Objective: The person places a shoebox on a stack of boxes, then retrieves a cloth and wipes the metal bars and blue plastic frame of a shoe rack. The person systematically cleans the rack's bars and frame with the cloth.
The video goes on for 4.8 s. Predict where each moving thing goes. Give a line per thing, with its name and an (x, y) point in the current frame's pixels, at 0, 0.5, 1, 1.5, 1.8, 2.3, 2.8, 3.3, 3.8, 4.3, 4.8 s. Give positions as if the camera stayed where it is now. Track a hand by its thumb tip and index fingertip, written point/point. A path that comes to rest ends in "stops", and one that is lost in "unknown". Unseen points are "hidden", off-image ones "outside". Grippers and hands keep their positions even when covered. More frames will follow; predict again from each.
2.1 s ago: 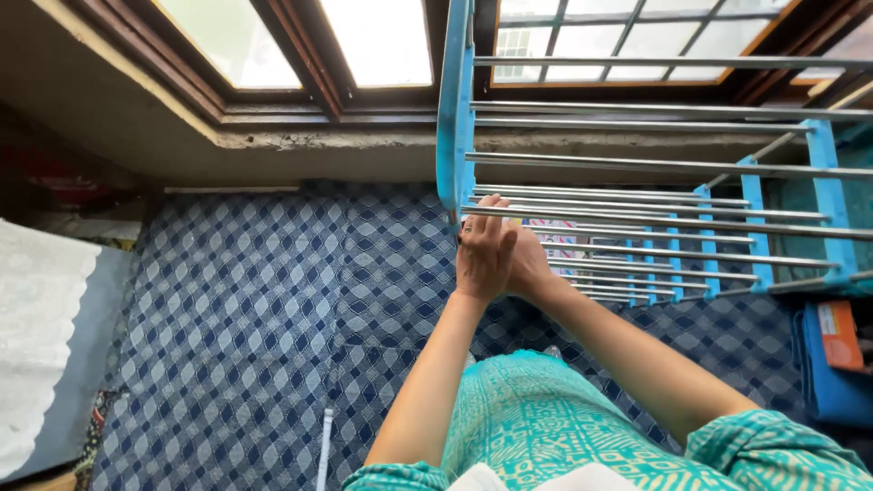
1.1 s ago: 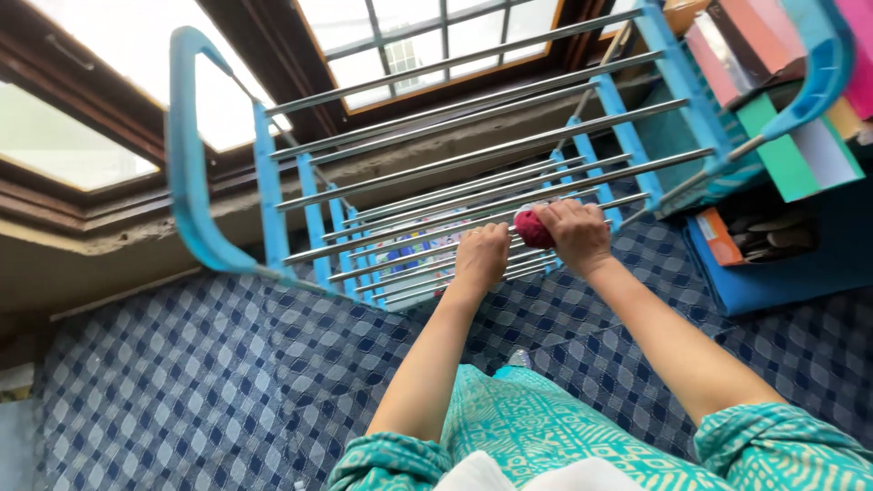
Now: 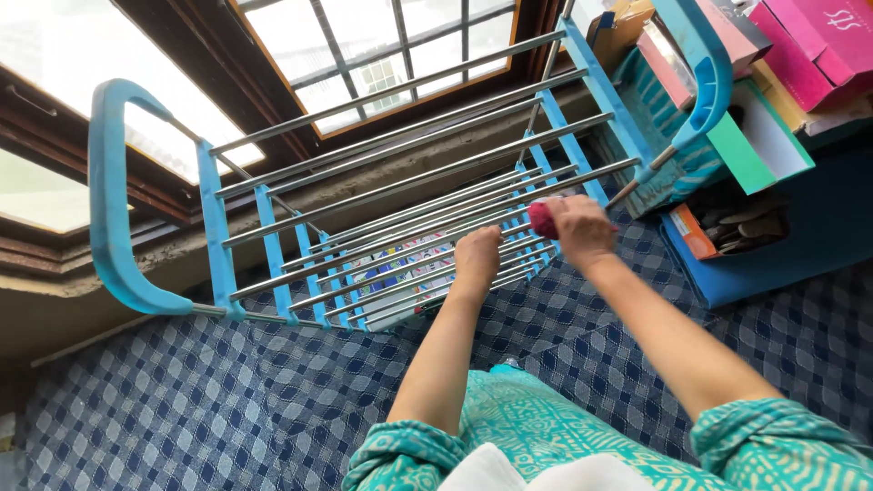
red and grey cloth: (548, 218) (507, 235) (445, 256) (468, 248) (461, 253) (427, 265) (429, 267) (371, 289) (368, 290) (340, 303) (375, 300)
left hand: (493, 241)/(498, 241) (445, 259)/(438, 262) (428, 260)/(431, 262) (444, 255)/(438, 259) (432, 265)/(421, 257) (369, 283)/(374, 282) (369, 284)/(375, 284) (354, 293)/(361, 293) (321, 301)/(319, 302) (328, 296)/(322, 292) (323, 274)/(310, 270)
right hand: (558, 211)/(554, 203) (515, 234)/(505, 217) (454, 254)/(442, 239) (477, 242)/(465, 229) (466, 251)/(456, 236) (436, 263)/(424, 250) (440, 273)/(423, 254) (380, 288)/(365, 273) (376, 292)/(362, 275) (352, 302)/(334, 285) (329, 309)/(322, 286)

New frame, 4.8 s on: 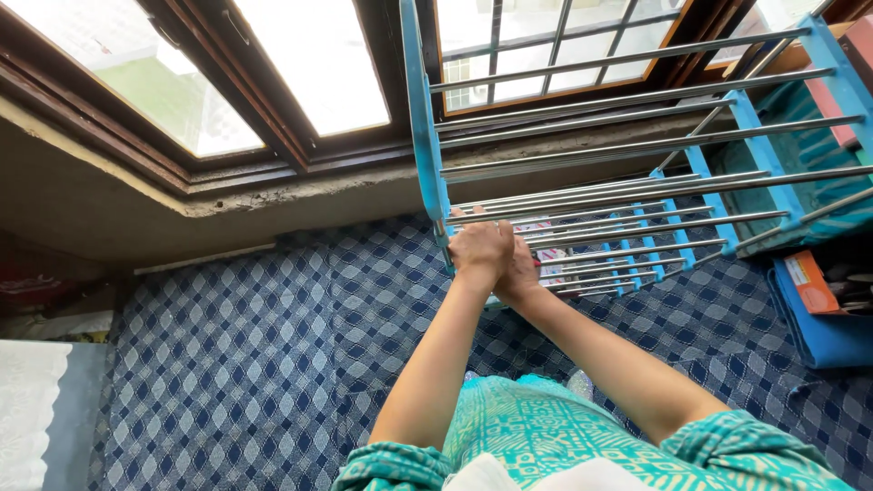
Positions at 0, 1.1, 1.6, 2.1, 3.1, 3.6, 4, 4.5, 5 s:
red and grey cloth: (531, 258) (477, 223) (461, 223) (499, 221) (559, 211) (534, 214) (606, 203) (533, 212) (582, 205)
left hand: (501, 219)/(477, 216) (442, 227)/(431, 221) (441, 232)/(427, 220) (444, 229)/(427, 216) (500, 220)/(506, 217) (502, 223)/(508, 219) (499, 224)/(506, 221) (500, 219)/(503, 221) (553, 220)/(558, 214)
right hand: (481, 258)/(480, 235) (479, 225)/(476, 213) (461, 227)/(458, 215) (511, 222)/(505, 216) (565, 216)/(555, 199) (543, 218)/(534, 205) (611, 214)/(599, 195) (540, 218)/(533, 202) (596, 214)/(583, 195)

